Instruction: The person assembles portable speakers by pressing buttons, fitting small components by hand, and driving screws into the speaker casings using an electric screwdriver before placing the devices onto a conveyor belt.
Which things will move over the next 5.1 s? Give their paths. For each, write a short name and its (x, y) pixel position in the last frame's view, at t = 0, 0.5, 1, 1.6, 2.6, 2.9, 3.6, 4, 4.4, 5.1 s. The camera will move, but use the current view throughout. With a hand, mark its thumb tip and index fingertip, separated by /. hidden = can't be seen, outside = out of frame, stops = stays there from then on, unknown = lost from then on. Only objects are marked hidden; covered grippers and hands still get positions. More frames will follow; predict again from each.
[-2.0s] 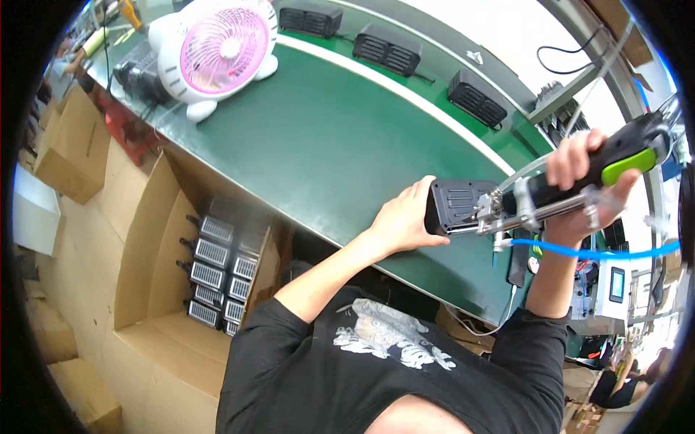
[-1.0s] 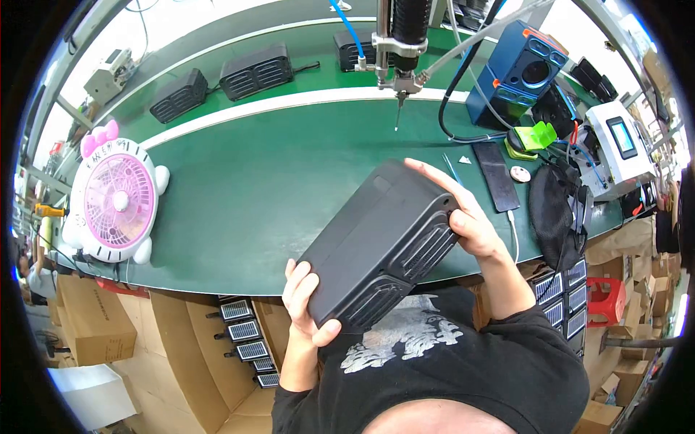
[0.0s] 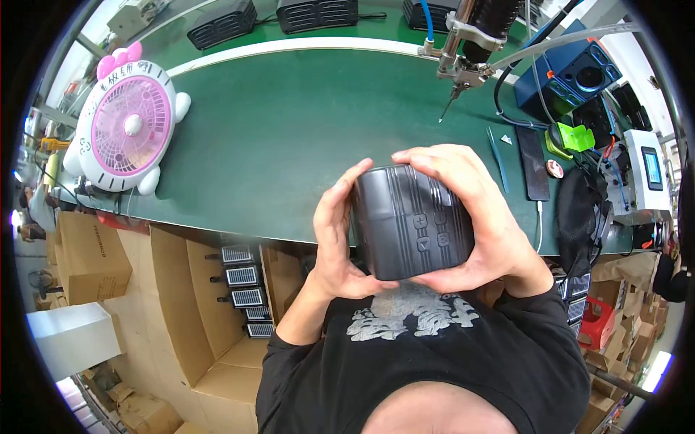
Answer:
left hand: (402, 291)/(337, 178) (397, 288)/(331, 181) (413, 281)/(389, 253) (410, 273)/(390, 248) (412, 282)/(400, 219) (414, 286)/(399, 220) (414, 281)/(358, 191) (409, 281)/(342, 166) (414, 277)/(351, 167) (406, 269)/(350, 165)
right hand: (419, 266)/(409, 161) (404, 266)/(405, 161) (419, 272)/(430, 235) (419, 269)/(434, 218) (420, 263)/(432, 211) (422, 263)/(431, 212) (440, 213)/(414, 129) (421, 215)/(407, 167) (426, 215)/(420, 167) (434, 227)/(420, 146)

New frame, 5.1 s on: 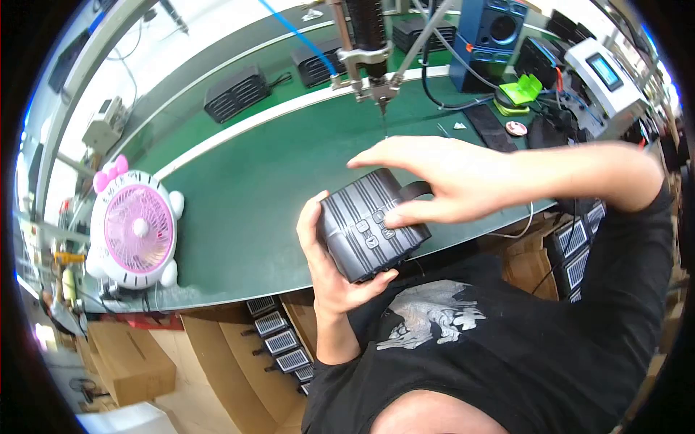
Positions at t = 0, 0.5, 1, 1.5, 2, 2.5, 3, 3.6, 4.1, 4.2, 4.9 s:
black portable speaker with strap: (372, 225) (371, 223) (374, 218) (385, 214) (387, 208) (393, 214) (395, 223) (359, 234) (216, 181) (219, 149) (223, 92)
teal tweezers: (443, 130) (443, 130) (443, 130) (443, 130) (451, 138) (555, 1) hidden hidden hidden hidden hidden
left hand: (396, 271)/(312, 204) (395, 275)/(312, 207) (395, 279)/(306, 209) (394, 283)/(304, 211) (396, 283)/(302, 211) (392, 288)/(306, 209) (393, 280)/(312, 207) (397, 276)/(307, 217) (270, 199)/(218, 140) (251, 175)/(223, 112) (223, 118)/(235, 72)
right hand: (393, 225)/(359, 168) (412, 261)/(380, 208) (410, 256)/(385, 215) (412, 253)/(386, 214) (459, 149)/(467, 142) (554, 12)/(556, 7) unknown

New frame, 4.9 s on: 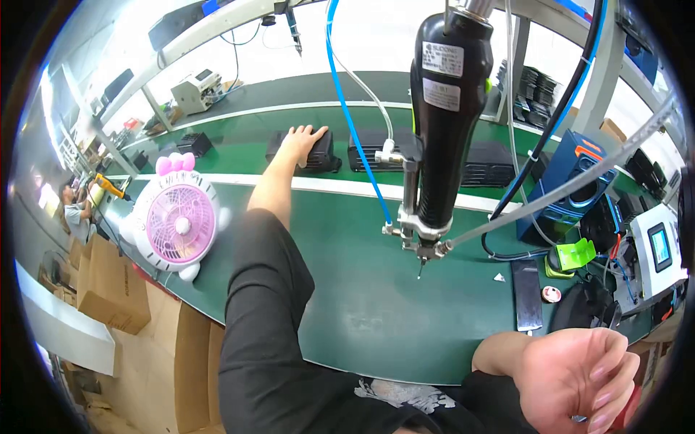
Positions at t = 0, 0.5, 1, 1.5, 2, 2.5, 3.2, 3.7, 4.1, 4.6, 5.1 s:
black portable speaker with strap: (304, 151) (308, 170) stops
left hand: (298, 166)/(326, 127) (325, 187)/(323, 154) (332, 287)/(317, 272) (351, 364)/(318, 382) (318, 418)/outside outside outside outside outside (157, 430)/(109, 413) (160, 433)/(117, 418)

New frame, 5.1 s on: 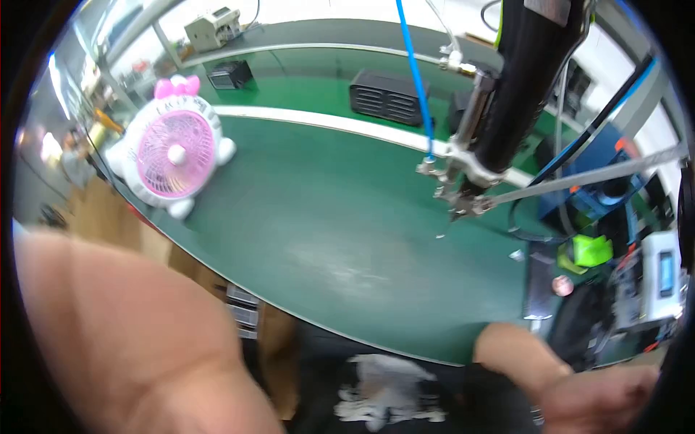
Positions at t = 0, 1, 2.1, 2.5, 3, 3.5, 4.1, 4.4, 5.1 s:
small white paper scrap: (517, 255) (517, 255) (517, 255) (517, 255) (517, 255) (511, 259) (437, 286) (424, 273) (420, 255)

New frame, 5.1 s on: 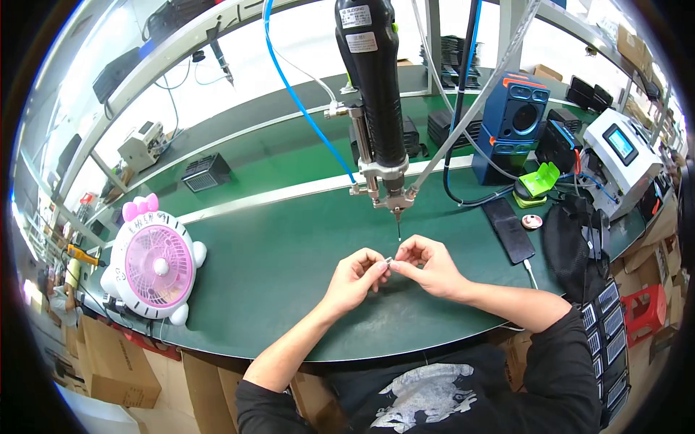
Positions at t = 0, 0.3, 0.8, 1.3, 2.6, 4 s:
small white paper scrap: (389, 260) (368, 256) (385, 268) (386, 267) (381, 271) (342, 147)
left hand: (385, 263)/(385, 266) (365, 259)/(363, 263) (381, 278)/(377, 272) (386, 279)/(389, 281) (384, 273)/(382, 274) (250, 187)/(247, 184)
right hand: (392, 265)/(396, 260) (388, 268)/(390, 260) (390, 276)/(389, 271) (395, 276)/(400, 274) (390, 277)/(392, 277) (390, 271)/(393, 276)

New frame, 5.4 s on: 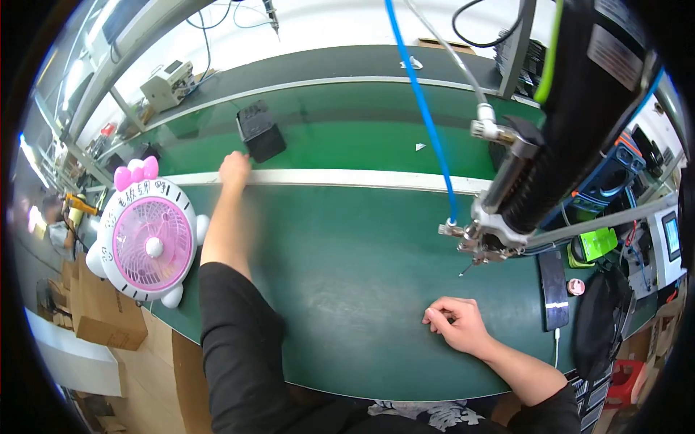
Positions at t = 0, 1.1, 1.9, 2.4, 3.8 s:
black electric screwdriver: (570, 125) (570, 125) (504, 102) (562, 130) (542, 164)
black portable speaker with strap: (260, 131) (274, 128) (373, 365) (408, 387) (430, 395)
left hand: (248, 157)/(240, 162) (279, 148)/(237, 130) (351, 375)/(312, 332) (373, 394)/(353, 347) (375, 390)/(346, 341)
right hand: (427, 311)/(427, 318) (424, 322)/(425, 324) (543, 152)/(585, 67) unknown

